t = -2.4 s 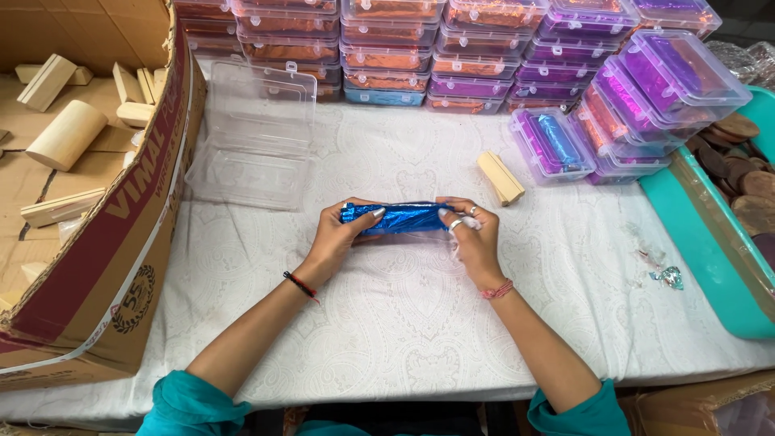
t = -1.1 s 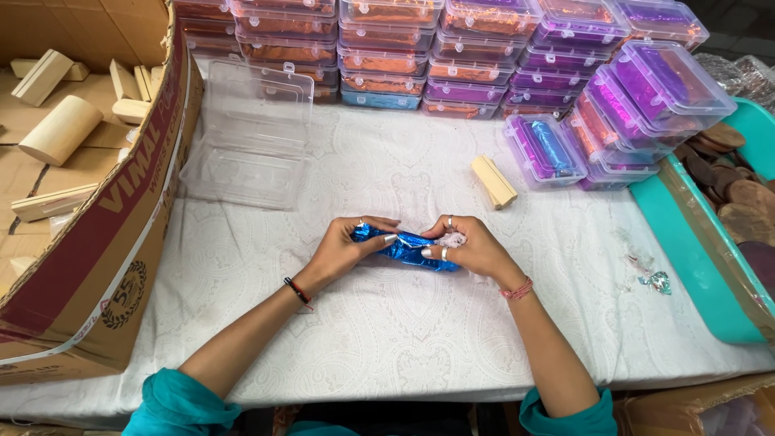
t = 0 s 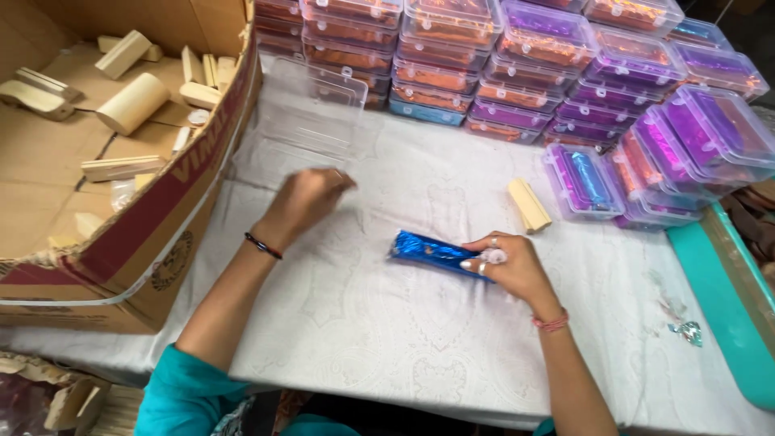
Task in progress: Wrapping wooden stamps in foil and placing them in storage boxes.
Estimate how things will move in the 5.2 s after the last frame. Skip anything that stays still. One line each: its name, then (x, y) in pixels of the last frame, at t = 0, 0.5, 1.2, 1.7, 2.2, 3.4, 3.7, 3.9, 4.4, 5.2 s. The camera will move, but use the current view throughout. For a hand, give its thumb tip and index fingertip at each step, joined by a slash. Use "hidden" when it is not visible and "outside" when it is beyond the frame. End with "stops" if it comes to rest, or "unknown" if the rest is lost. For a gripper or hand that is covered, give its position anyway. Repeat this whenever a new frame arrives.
blue foil-wrapped stamp: (441, 254) (419, 192) (372, 214) (386, 235) (394, 240) (358, 190) stops
clear plastic hinged box: (303, 163) (367, 215) (390, 227) (400, 229) (405, 233) (365, 175) stops
small crumpled white wad: (493, 256) (487, 222) (408, 243) (433, 255) (448, 291) (420, 236) (438, 229) stops
left hand: (346, 201)/(352, 187) (400, 248)/(410, 233) (352, 189)/(354, 177) (377, 220)/(369, 181) (374, 223)/(376, 183) outside outside outside outside outside
right hand: (465, 268)/(464, 249) (455, 218)/(456, 197) (399, 233)/(395, 217) (411, 255)/(405, 242) (426, 285)/(419, 266) (409, 222)/(399, 212) (426, 221)/(421, 211) stops

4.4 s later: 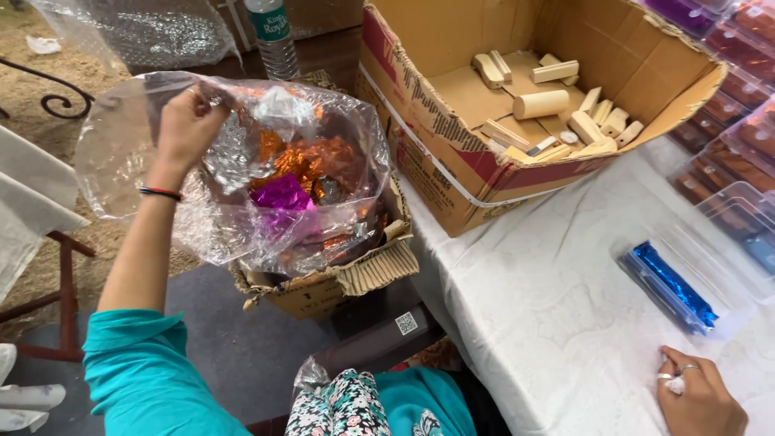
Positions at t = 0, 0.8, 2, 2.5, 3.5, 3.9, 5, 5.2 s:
blue foil-wrapped stamp: (673, 285) (673, 285) (673, 285) (673, 285) (673, 285) (659, 287) (623, 262) (623, 262)
clear plastic hinged box: (685, 279) (685, 279) (685, 279) (685, 279) (685, 279) (660, 282) (626, 257) (626, 257)
orange and silver foil sheet: (272, 151) (286, 165) (316, 132) (695, 286) (636, 418) (666, 435) (638, 408) (637, 408)
small crumpled white wad: (674, 385) (677, 388) (672, 379) (696, 407) outside outside outside outside
left hand: (230, 107)/(224, 118) (327, 143)/(317, 133) (281, 78)/(258, 60) (684, 411)/(732, 431) (683, 356)/(702, 329) (632, 305)/(673, 295) outside/(689, 399) outside/(683, 396)
right hand: (667, 364)/(667, 361) (668, 365)/(666, 359) (666, 361)/(667, 356) (761, 425)/(755, 412) outside outside outside outside

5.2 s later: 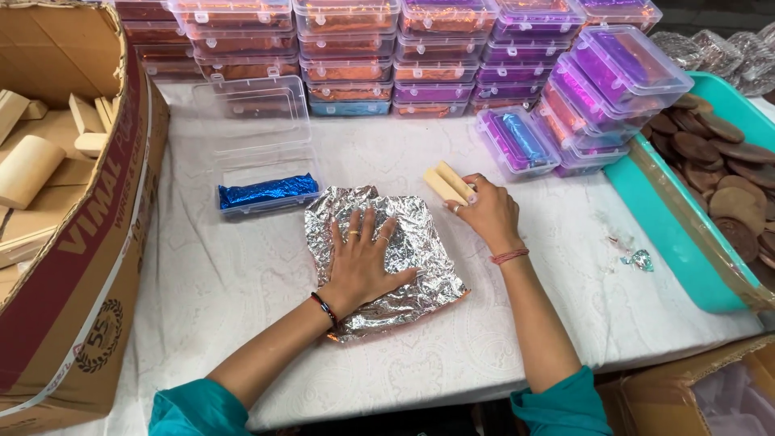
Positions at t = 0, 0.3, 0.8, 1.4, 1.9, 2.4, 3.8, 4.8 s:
orange and silver foil sheet: (384, 260) (384, 260) (389, 268) (391, 270) (391, 264) (393, 279) stops
wooden stamp block: (451, 185) (445, 186) (385, 228) (381, 225) (384, 225) (392, 229) (383, 234) hidden
small crumpled white wad: (471, 197) (466, 199) (424, 229) (422, 230) (419, 230) (418, 232) (415, 247) (416, 235)
left hand: (417, 275)/(390, 219) (414, 276)/(390, 220) (416, 277)/(405, 251) (376, 230)/(372, 188) (364, 204)/(362, 194) (376, 241)/(381, 207) (360, 242)/(374, 224) (381, 253)/(382, 221)
right hand: (449, 202)/(462, 184) (449, 204)/(459, 185) (403, 239)/(398, 218) (400, 240)/(394, 221) (399, 240)/(393, 223) (398, 247)/(396, 200) (396, 244)/(394, 224) (395, 244)/(394, 226)

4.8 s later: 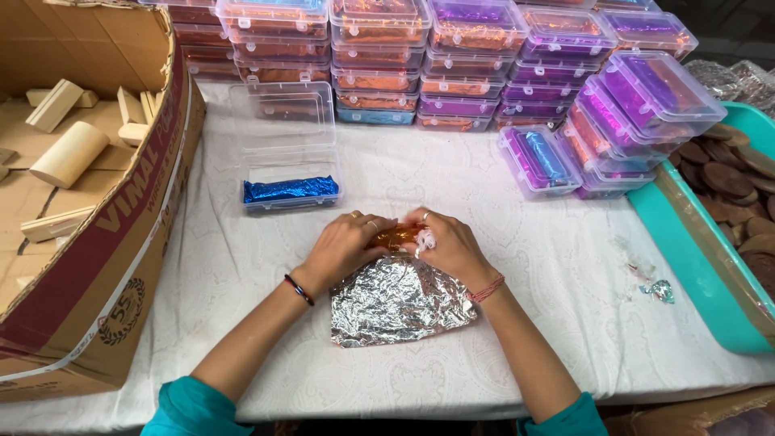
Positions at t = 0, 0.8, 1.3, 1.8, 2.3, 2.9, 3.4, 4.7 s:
orange and silver foil sheet: (400, 281) (397, 285) (394, 288) (392, 286) (398, 278) (398, 270) (408, 257) (397, 258)
small crumpled white wad: (425, 240) (420, 259) (415, 265) (411, 268) (420, 260) (419, 263) (439, 243) (434, 243)
left hand: (388, 255)/(392, 223) (373, 258)/(384, 245) (387, 274)/(386, 245) (383, 272)/(384, 245) (402, 340)/(391, 281) (367, 291)/(370, 282) (363, 249)/(362, 243) (371, 242)/(374, 235)
right hand: (403, 247)/(403, 230) (404, 272)/(408, 253) (407, 267)/(401, 241) (407, 265)/(401, 245) (416, 269)/(397, 244) (425, 269)/(401, 252) (421, 250)/(408, 241) (405, 261)/(408, 250)

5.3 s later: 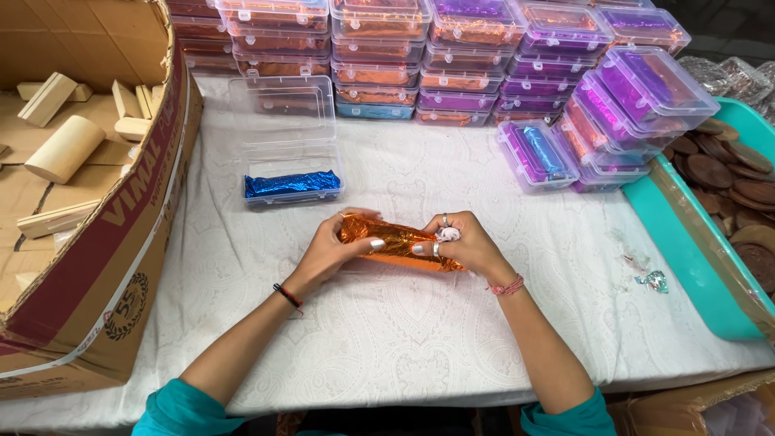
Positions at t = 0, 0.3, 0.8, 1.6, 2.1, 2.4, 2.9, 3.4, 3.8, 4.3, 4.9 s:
orange and silver foil sheet: (398, 243) (399, 247) (402, 255) (380, 251) (386, 233) (371, 234) (395, 243) (387, 250) (379, 248) (344, 144) (263, 157)
small crumpled white wad: (448, 234) (446, 238) (448, 240) (436, 246) (495, 217) (437, 243) (464, 224) (427, 251) (434, 247) (403, 162) (303, 148)
left hand: (379, 243)/(377, 217) (376, 240)/(378, 237) (373, 243)/(381, 241) (351, 232)/(352, 185) (371, 251)/(377, 230) (365, 237)/(371, 229) (376, 255)/(385, 235) (381, 270)/(388, 230) (355, 279)/(371, 231) (241, 167)/(221, 148) (250, 183)/(240, 161)
right hand: (416, 248)/(421, 245) (417, 250)/(418, 243) (420, 258)/(416, 249) (413, 262)/(404, 242) (448, 215)/(447, 213) (409, 252)/(419, 223) (434, 231)/(431, 217) (401, 272)/(396, 237) (410, 267)/(403, 236) (397, 167)/(390, 141) (300, 162)/(293, 148)

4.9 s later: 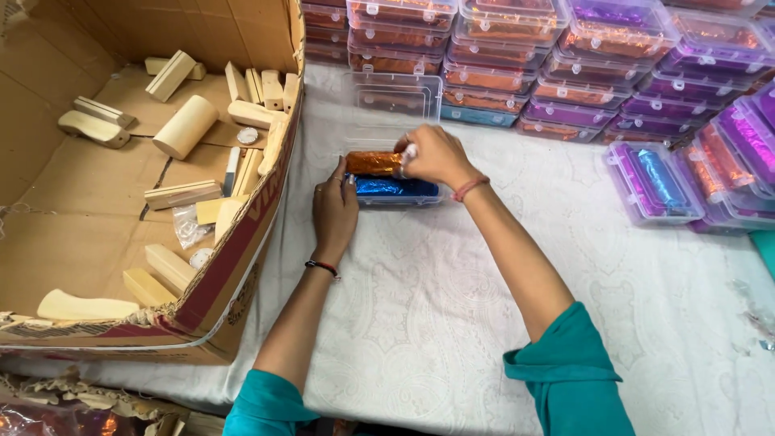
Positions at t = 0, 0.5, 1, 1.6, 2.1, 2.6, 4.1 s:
blue foil-wrapped stamp: (394, 188) (394, 188) (394, 188) (394, 188) (394, 188) (394, 188) (652, 161)
clear plastic hinged box: (392, 179) (392, 179) (392, 179) (397, 179) (394, 177) (392, 180) (670, 159)
orange and silver foil sheet: (381, 163) (396, 165) (394, 166) (395, 166) (395, 166) (395, 166) (684, 154)
small crumpled white wad: (409, 153) (438, 147) (424, 166) (462, 160) (437, 214) (431, 223) (603, 202)
left hand: (352, 181)/(343, 157) (355, 186)/(359, 155) (356, 187)/(360, 160) (350, 176)/(333, 146) (355, 178)/(345, 145) (353, 178)/(346, 146) (308, 208)/(301, 178)
right hand: (404, 167)/(398, 151) (417, 159)/(417, 145) (435, 168)/(420, 157) (458, 117)/(435, 133) (415, 210)/(420, 178) (412, 212)/(417, 181) (597, 194)/(619, 171)

